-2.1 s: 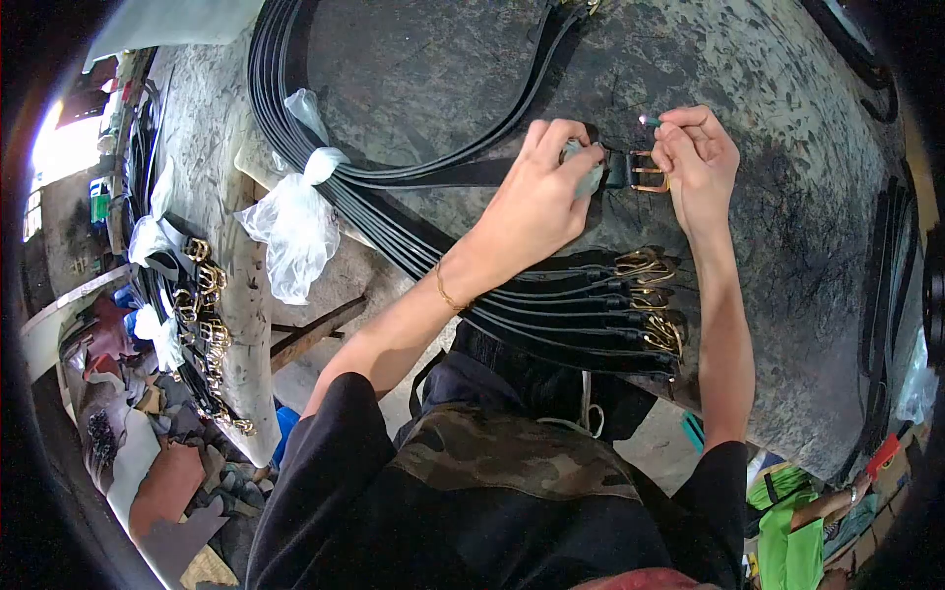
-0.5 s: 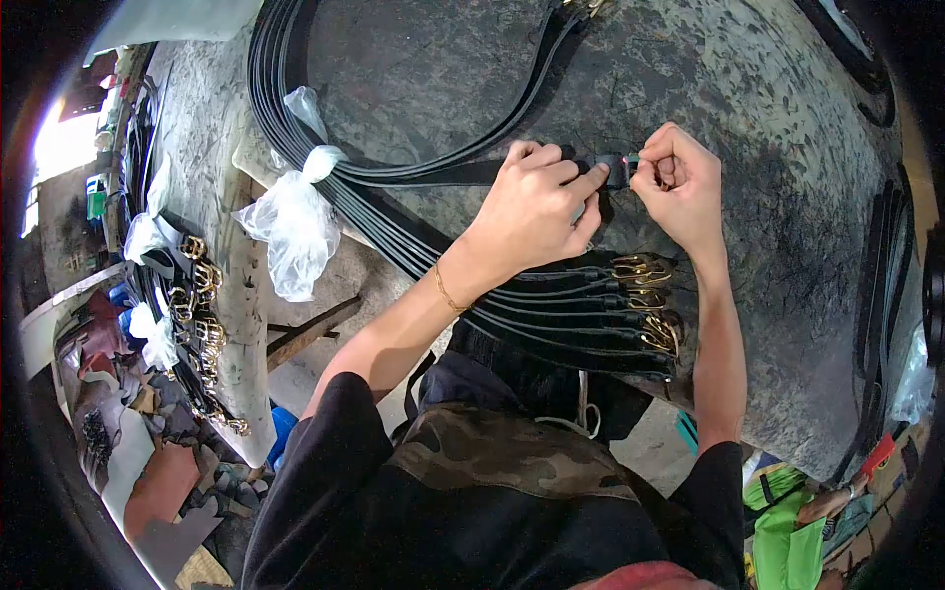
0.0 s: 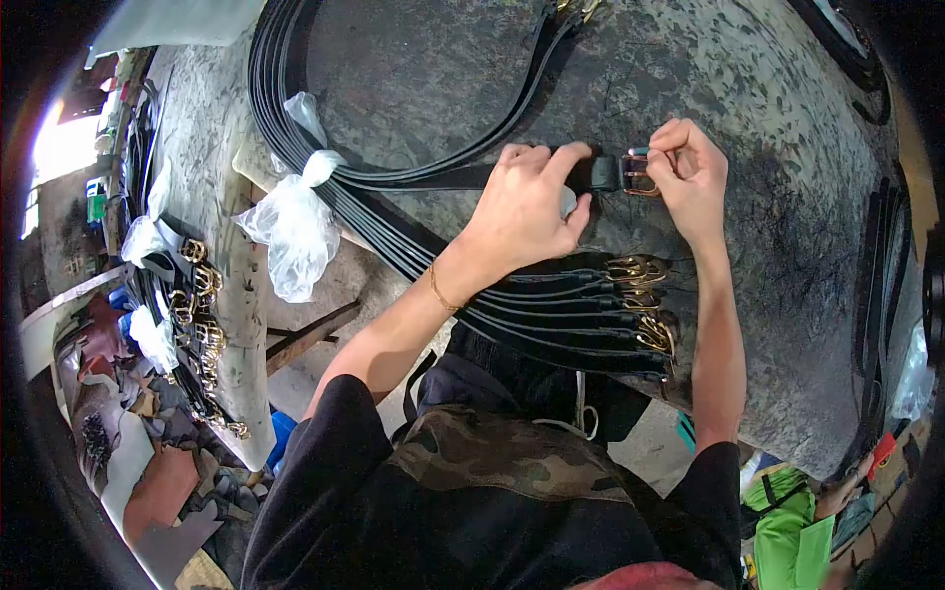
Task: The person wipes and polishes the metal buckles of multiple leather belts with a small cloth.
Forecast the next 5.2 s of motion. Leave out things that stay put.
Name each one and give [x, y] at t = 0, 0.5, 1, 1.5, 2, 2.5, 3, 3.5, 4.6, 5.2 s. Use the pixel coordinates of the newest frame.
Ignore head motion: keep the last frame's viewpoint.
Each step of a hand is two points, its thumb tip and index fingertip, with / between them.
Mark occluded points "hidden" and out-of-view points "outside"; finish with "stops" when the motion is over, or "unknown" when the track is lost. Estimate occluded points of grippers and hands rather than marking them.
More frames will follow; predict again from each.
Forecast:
small grey cloth: [567, 201] [556, 192] [556, 191] [553, 180] [581, 191] [564, 212] [587, 228] [586, 225] [576, 212] [584, 146]
small green stick tool with pale tip: [639, 150] [634, 154] [599, 184] [611, 171] [677, 133] [678, 131] [645, 162] [628, 183] [700, 133] [718, 133]
left hand: [584, 196]/[591, 160] [578, 186]/[580, 175] [572, 181]/[573, 171] [574, 175]/[561, 161] [578, 210]/[595, 195] [591, 217]/[584, 201] [604, 196]/[608, 187] [599, 188]/[601, 182] [611, 210]/[595, 208] [582, 145]/[595, 122]
right hand: [645, 154]/[655, 152] [643, 157]/[651, 154] [610, 183]/[619, 174] [616, 175]/[624, 169] [688, 135]/[689, 135] [691, 135]/[694, 134] [657, 157]/[670, 157] [634, 182]/[647, 179] [709, 136]/[717, 138] [725, 135]/[733, 137]

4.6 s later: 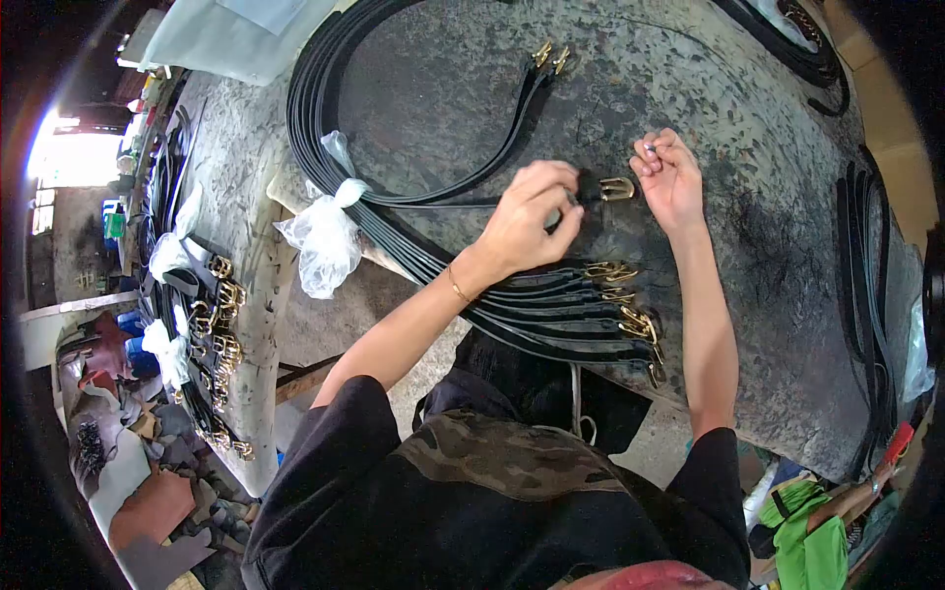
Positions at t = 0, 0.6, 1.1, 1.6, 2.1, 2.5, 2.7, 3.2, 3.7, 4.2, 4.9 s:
small grey cloth: [554, 217] [560, 170] [546, 206] [541, 210] [543, 210] [548, 197] [555, 173] [567, 174] [551, 193] [537, 187] [538, 188]
small green stick tool with pale tip: [651, 147] [662, 142] [636, 138] [596, 163] [592, 162] [599, 158] [618, 144] [613, 151] [604, 154] [574, 183] [574, 186]
black leather belt with gold buckle: [588, 189] [581, 175] [583, 173] [580, 176] [577, 176] [582, 175] [582, 175] [582, 175] [582, 176] [567, 181] [566, 182]
left hand: [582, 214]/[568, 212] [558, 170]/[567, 150] [581, 168]/[567, 167] [570, 162]/[569, 157] [569, 164]/[570, 157] [567, 162]/[559, 146] [549, 170]/[550, 138] [565, 174]/[576, 163] [568, 194]/[562, 179] [544, 181]/[543, 176] [545, 181]/[541, 177]
right hand: [658, 149]/[665, 149] [668, 143]/[674, 143] [645, 142]/[646, 143] [600, 168]/[607, 167] [596, 171]/[603, 167] [604, 161]/[613, 160] [625, 145]/[632, 146] [620, 151]/[625, 151] [606, 157]/[613, 159] [584, 183]/[590, 177] [581, 186]/[586, 178]

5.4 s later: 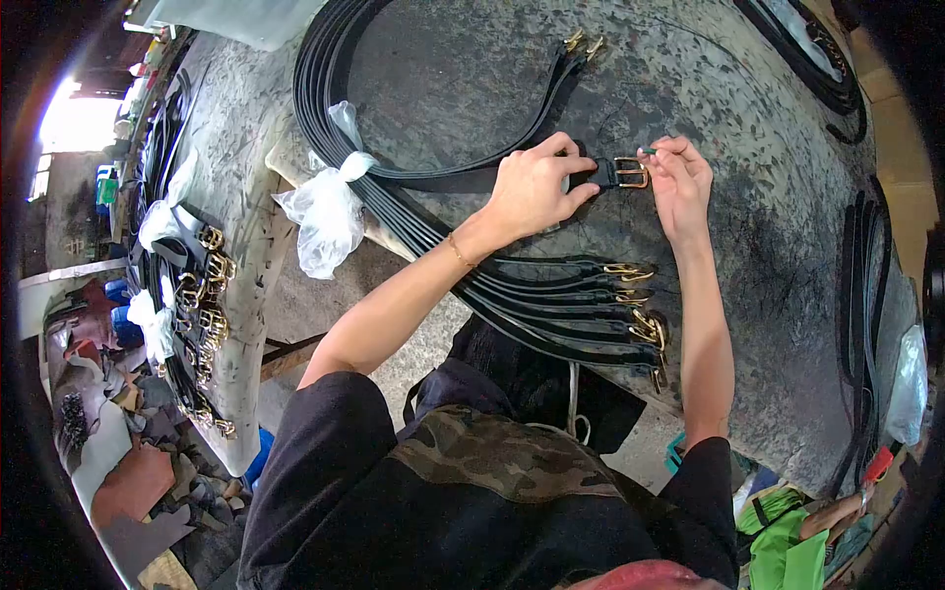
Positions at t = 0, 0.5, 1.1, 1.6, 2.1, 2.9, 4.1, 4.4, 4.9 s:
small grey cloth: [565, 184] [567, 186] [569, 189] [559, 207] [562, 203] [558, 208] [555, 203] stops
small green stick tool with pale tip: [647, 150] [647, 152] [643, 149] [644, 149] [640, 150] [617, 179] [621, 161] [595, 162] [589, 162]
left hand: [590, 190]/[588, 170] [579, 175]/[574, 169] [553, 198]/[571, 174] [545, 210]/[554, 203] [555, 215]/[587, 187] [552, 216]/[583, 186] [570, 166]/[567, 158] stops
right hand: [658, 151]/[661, 152] [659, 153]/[661, 153] [652, 152]/[653, 146] [657, 151]/[657, 147] [653, 152]/[654, 147] [620, 179]/[631, 177] [628, 159]/[634, 159] [604, 166]/[607, 161] [600, 165]/[603, 158]

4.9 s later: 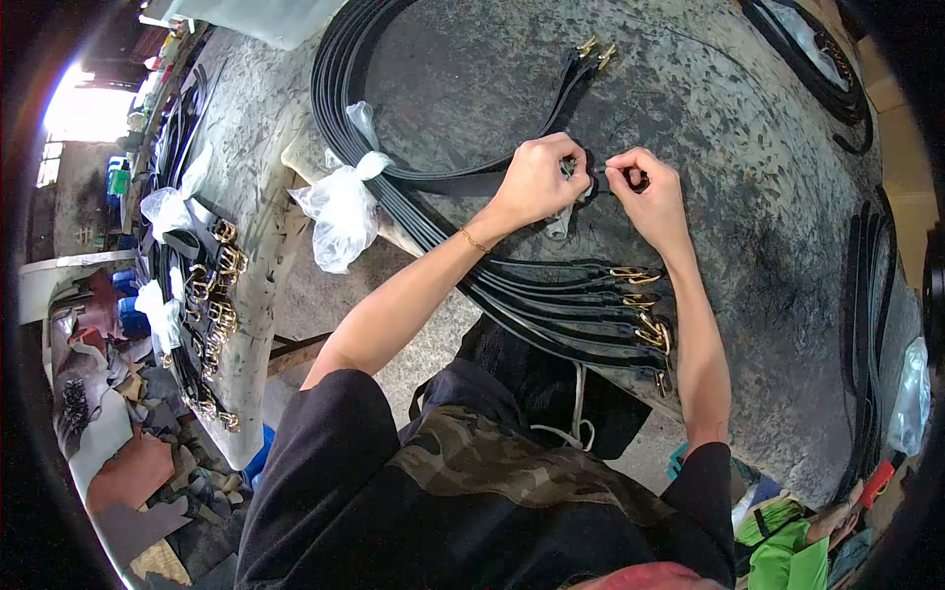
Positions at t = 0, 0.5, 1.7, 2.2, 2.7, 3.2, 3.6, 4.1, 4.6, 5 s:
small grey cloth: [563, 206] [570, 192] [573, 214] [576, 214] [570, 213] [564, 213] [564, 214] [602, 186] [604, 202] [594, 217]
small green stick tool with pale tip: [600, 168] [628, 152] [634, 151] [635, 152] [617, 159] [600, 169] [601, 168] [633, 146] [644, 145] [644, 145]
left hand: [580, 172]/[577, 163] [577, 194]/[579, 172] [587, 208]/[594, 172] [588, 207]/[598, 174] [577, 213]/[585, 178] [539, 235]/[559, 200] [534, 233]/[559, 202] [580, 198]/[594, 177] [583, 218]/[616, 186] [593, 221]/[623, 180]
right hand: [610, 171]/[614, 164] [636, 153]/[636, 150] [642, 154]/[642, 151] [644, 153]/[644, 151] [626, 163]/[625, 158] [609, 173]/[613, 166] [610, 168]/[614, 164] [643, 151]/[643, 146] [654, 146]/[654, 143] [656, 147]/[656, 147]

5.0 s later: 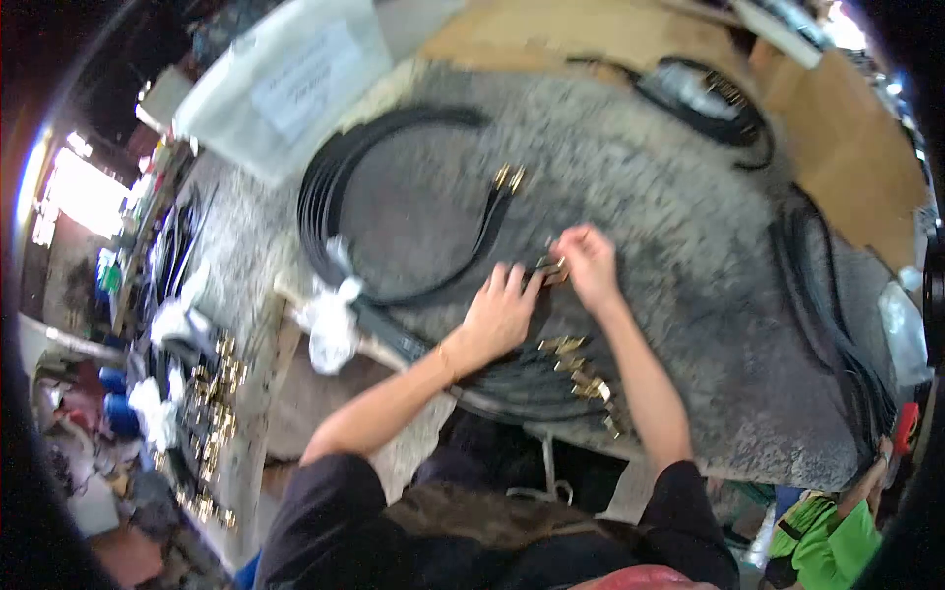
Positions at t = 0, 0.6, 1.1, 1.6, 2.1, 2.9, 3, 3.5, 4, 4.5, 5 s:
small grey cloth: [519, 306] [506, 326] [582, 488] [567, 487] [573, 501] [585, 501] [592, 498] [618, 502] [719, 465] [674, 488] [463, 297]
small green stick tool with pale tip: [552, 242] [718, 364] [725, 485] [728, 475] [726, 478] hidden hidden hidden [685, 548] [712, 515] [732, 473]
black leather belt with gold buckle: [536, 274] [538, 289] stops
left hand: [522, 311]/[537, 273] [511, 311]/[525, 305] [591, 481]/[607, 478] [579, 480]/[590, 474] [585, 498]/[595, 494] [580, 502]/[611, 490] [586, 500]/[615, 488] [610, 500]/[642, 496] [712, 485]/[723, 490] [669, 491]/[681, 486] [518, 303]/[518, 288]
right hand: [561, 241]/[561, 241] [719, 374]/[723, 364] [721, 493]/[726, 485] [727, 478]/[732, 475] [721, 483]/[726, 482] [725, 480]/[727, 483] [724, 472]/[726, 478] [727, 476]/[730, 473] [683, 553]/[685, 549] [708, 524]/[712, 517] [729, 483]/[735, 474]

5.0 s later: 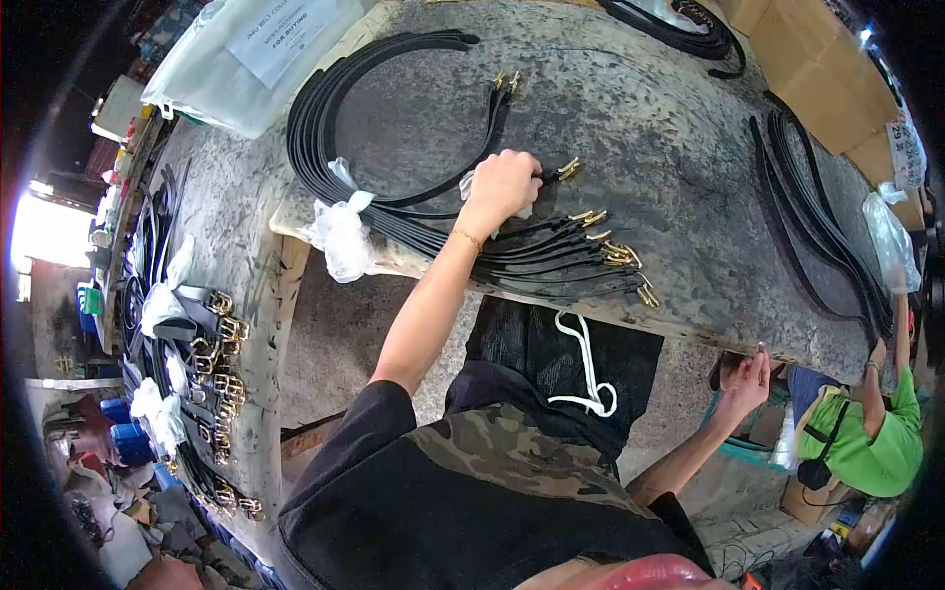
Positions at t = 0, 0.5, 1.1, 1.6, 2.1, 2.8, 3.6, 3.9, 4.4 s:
small grey cloth: [480, 189] [507, 193] [477, 204] [456, 144] [480, 152] [527, 165] [540, 161] stops
small green stick tool with pale tip: [760, 348] [755, 352] [753, 346] [756, 333] [762, 293] [564, 96] [555, 126] stops
black leather belt with gold buckle: [549, 176] [543, 171] [553, 187] [556, 210] stops
black leather belt with gold buckle: [508, 97] [508, 97] [508, 97] [509, 100] [558, 135] stops
left hand: [537, 186]/[534, 173] [531, 177]/[527, 169] [543, 201]/[531, 194] [519, 115]/[499, 111] [543, 154]/[540, 150] [539, 127]/[536, 124] [539, 128]/[537, 128] [540, 129]/[537, 128] [532, 124]/[528, 126]
right hand: [760, 357]/[762, 350] [754, 362]/[756, 354] [752, 356]/[755, 347] [754, 346]/[757, 339] [762, 304]/[763, 297] [572, 96]/[566, 92] [562, 125]/[558, 119] [560, 127]/[556, 119] [561, 119]/[558, 115]

